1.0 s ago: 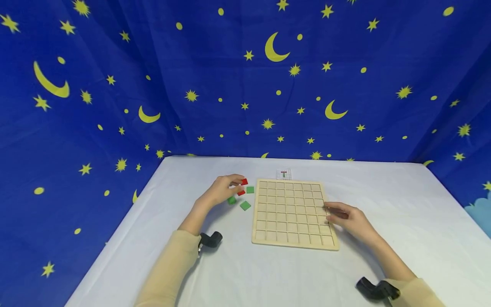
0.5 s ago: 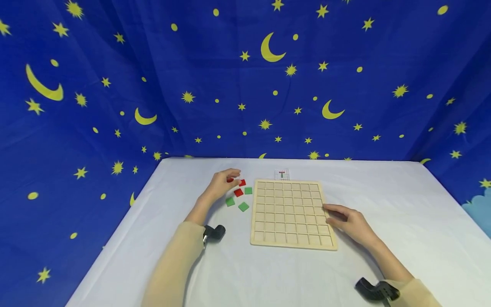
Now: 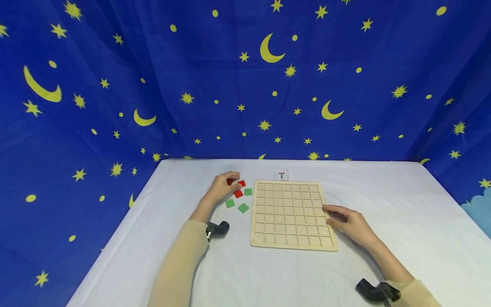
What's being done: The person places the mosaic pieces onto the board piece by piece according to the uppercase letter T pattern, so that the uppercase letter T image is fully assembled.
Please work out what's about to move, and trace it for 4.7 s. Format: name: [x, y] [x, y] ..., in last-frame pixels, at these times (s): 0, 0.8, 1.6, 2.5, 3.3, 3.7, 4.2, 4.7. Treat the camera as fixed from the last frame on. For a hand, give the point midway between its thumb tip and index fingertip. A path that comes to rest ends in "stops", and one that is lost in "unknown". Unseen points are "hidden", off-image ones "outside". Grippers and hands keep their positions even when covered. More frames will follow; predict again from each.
red square mosaic tile: [242, 183] [242, 183] [255, 173] [288, 179] [295, 187] [297, 190] stops
left hand: [239, 180] [240, 181] [253, 171] [287, 176] [293, 184] [296, 188] stops

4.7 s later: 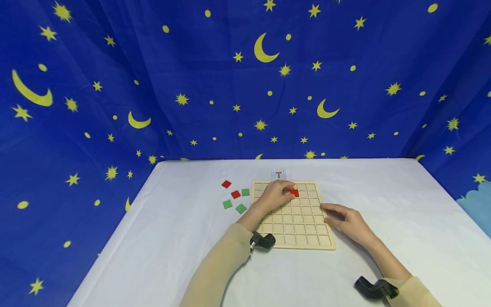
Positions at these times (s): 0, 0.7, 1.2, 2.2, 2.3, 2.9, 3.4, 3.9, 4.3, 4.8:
left hand: [294, 190] [294, 185] [277, 178] [240, 181] [238, 182] [233, 189] [235, 192] [234, 191] [234, 191] [233, 184]

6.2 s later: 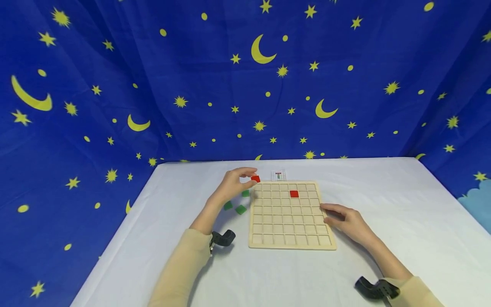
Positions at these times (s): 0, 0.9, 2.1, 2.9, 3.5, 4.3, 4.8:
red square mosaic tile: [255, 178] [275, 180] [284, 191] stops
left hand: [255, 176] [275, 178] [285, 189] [286, 191] [287, 189] [259, 172] [236, 169]

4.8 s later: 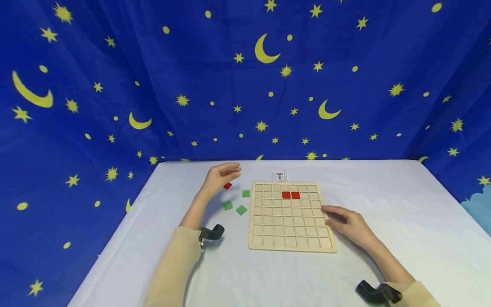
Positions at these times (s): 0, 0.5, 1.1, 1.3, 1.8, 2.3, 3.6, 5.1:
red square mosaic tile: [227, 186] [227, 186] [227, 185] [227, 184] [227, 184] [226, 179] [254, 169] [279, 186]
left hand: [238, 170] [225, 173] [224, 182] [225, 182] [224, 183] [223, 177] [251, 168] [278, 185]

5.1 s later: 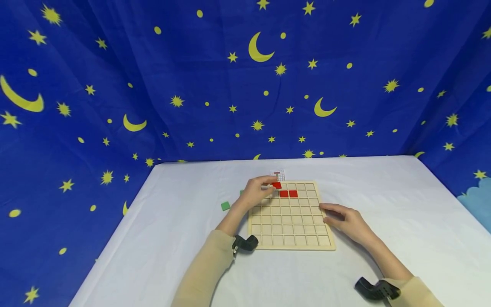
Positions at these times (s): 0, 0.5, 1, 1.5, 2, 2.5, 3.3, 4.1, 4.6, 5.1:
left hand: [275, 184] [273, 189] [274, 191] [274, 191] [272, 182] [254, 180] [239, 189] stops

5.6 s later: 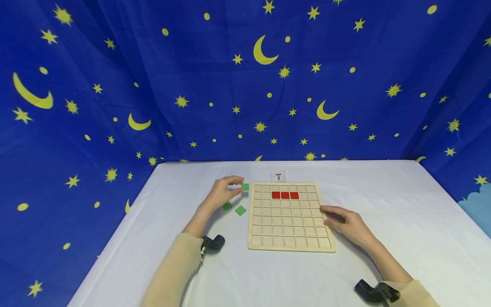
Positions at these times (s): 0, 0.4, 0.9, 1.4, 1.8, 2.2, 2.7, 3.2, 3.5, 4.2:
green square mosaic tile: [245, 187] [248, 184] [259, 184] [273, 186] [281, 188] [286, 191] [288, 198] [286, 201] stops
left hand: [241, 184] [245, 182] [256, 182] [269, 184] [278, 186] [282, 189] [285, 195] [284, 199] stops

